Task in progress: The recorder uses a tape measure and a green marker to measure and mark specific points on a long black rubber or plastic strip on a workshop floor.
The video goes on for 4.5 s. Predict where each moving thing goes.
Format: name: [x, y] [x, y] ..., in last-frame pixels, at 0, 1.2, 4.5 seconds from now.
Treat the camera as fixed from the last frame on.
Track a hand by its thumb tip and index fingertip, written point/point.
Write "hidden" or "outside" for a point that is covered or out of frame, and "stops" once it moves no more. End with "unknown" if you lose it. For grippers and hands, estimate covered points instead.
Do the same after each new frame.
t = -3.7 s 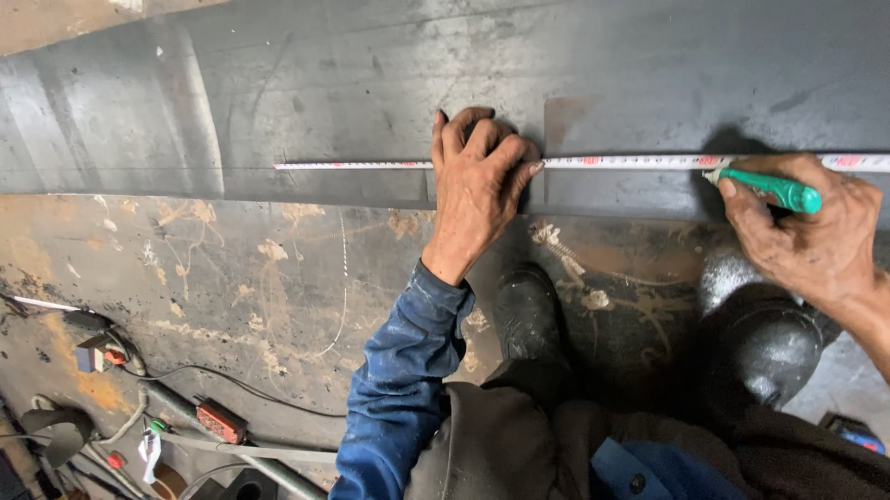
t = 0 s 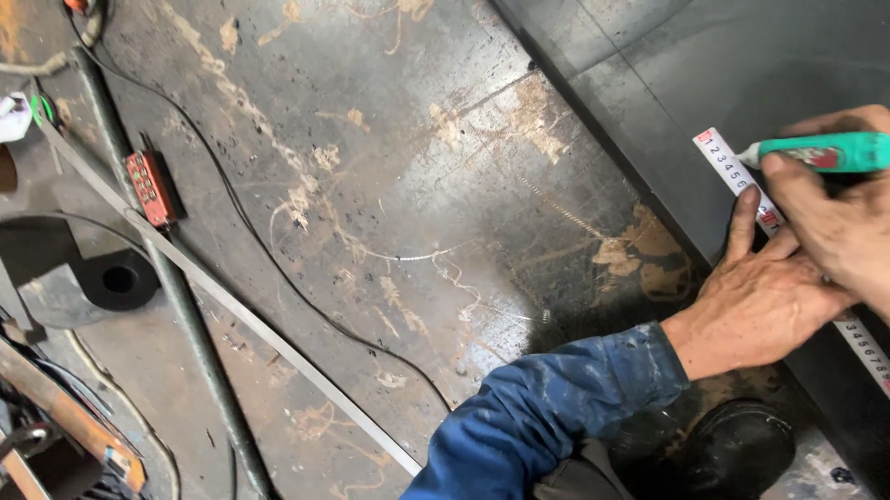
white tape measure: [765, 215] [745, 188] outside
green marker: [818, 153] [787, 165] [651, 392]
left hand: [832, 307]/[863, 297] [823, 322]/[856, 308] [545, 42]/outside
right hand: [770, 154]/[801, 137] [752, 165]/[765, 158] [638, 392]/[647, 382]

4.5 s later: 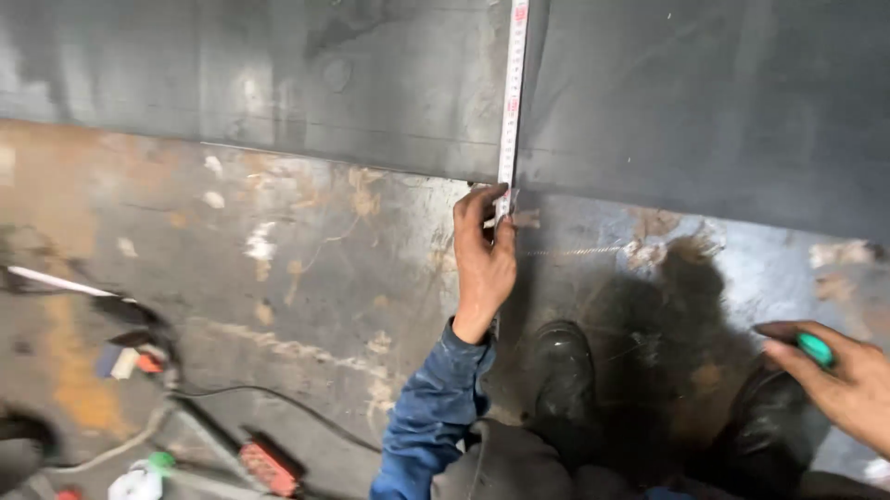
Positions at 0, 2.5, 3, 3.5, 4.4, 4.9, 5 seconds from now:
white tape measure: [512, 111] outside stops
green marker: [815, 349] hidden hidden outside [848, 107] [836, 111] [839, 109]
left hand: [503, 221]/[498, 186] outside outside [846, 192]/[882, 119] [738, 108]/[801, 54] [781, 116]/[827, 50] [781, 118]/[824, 52]

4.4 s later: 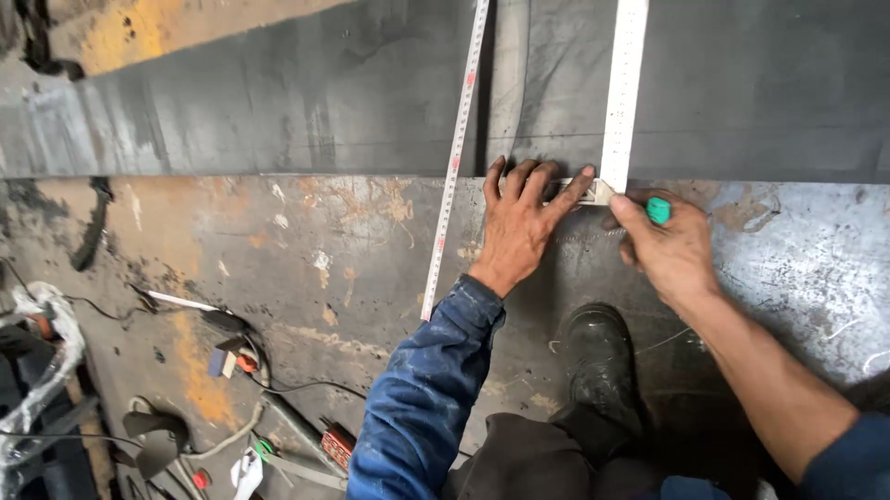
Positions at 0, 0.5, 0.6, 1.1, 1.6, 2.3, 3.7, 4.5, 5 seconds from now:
left hand: [553, 206]/[590, 168] [593, 215]/[615, 165] [594, 216]/[615, 165] [594, 214]/[615, 163] [591, 214]/[617, 165] [597, 221]/[624, 165] [593, 231]/[621, 170] stops
right hand: [616, 202]/[613, 204] [612, 206]/[609, 197] [612, 204]/[609, 195] [612, 204]/[608, 199] [613, 206]/[612, 202] [617, 212]/[616, 208] [622, 220]/[617, 204] stops

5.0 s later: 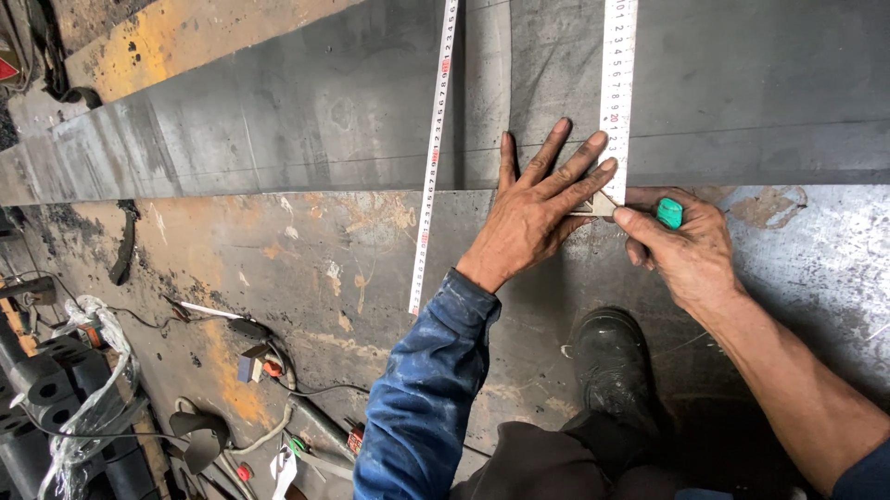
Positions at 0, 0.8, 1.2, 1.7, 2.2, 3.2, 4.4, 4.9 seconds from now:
green marker: [669, 212] [668, 211] [668, 211] [659, 221] [678, 247] [683, 136] [727, 50] [677, 56]
metal try square: [616, 104] [614, 105] [615, 107] [613, 106] [619, 108] [617, 106] [626, 103] [648, 108]
left hand: [590, 225]/[617, 165] [587, 227]/[616, 164] [587, 227]/[616, 164] [586, 220]/[618, 163] [584, 227]/[618, 168] [584, 227]/[620, 170] [588, 222]/[625, 170] [549, 238]/[518, 161]
right hand: [621, 216]/[621, 201] [621, 216]/[620, 199] [620, 215]/[621, 199] [614, 222]/[616, 202] [649, 220]/[636, 243] [652, 136]/[672, 131] [688, 71]/[697, 48] [658, 68]/[649, 32]

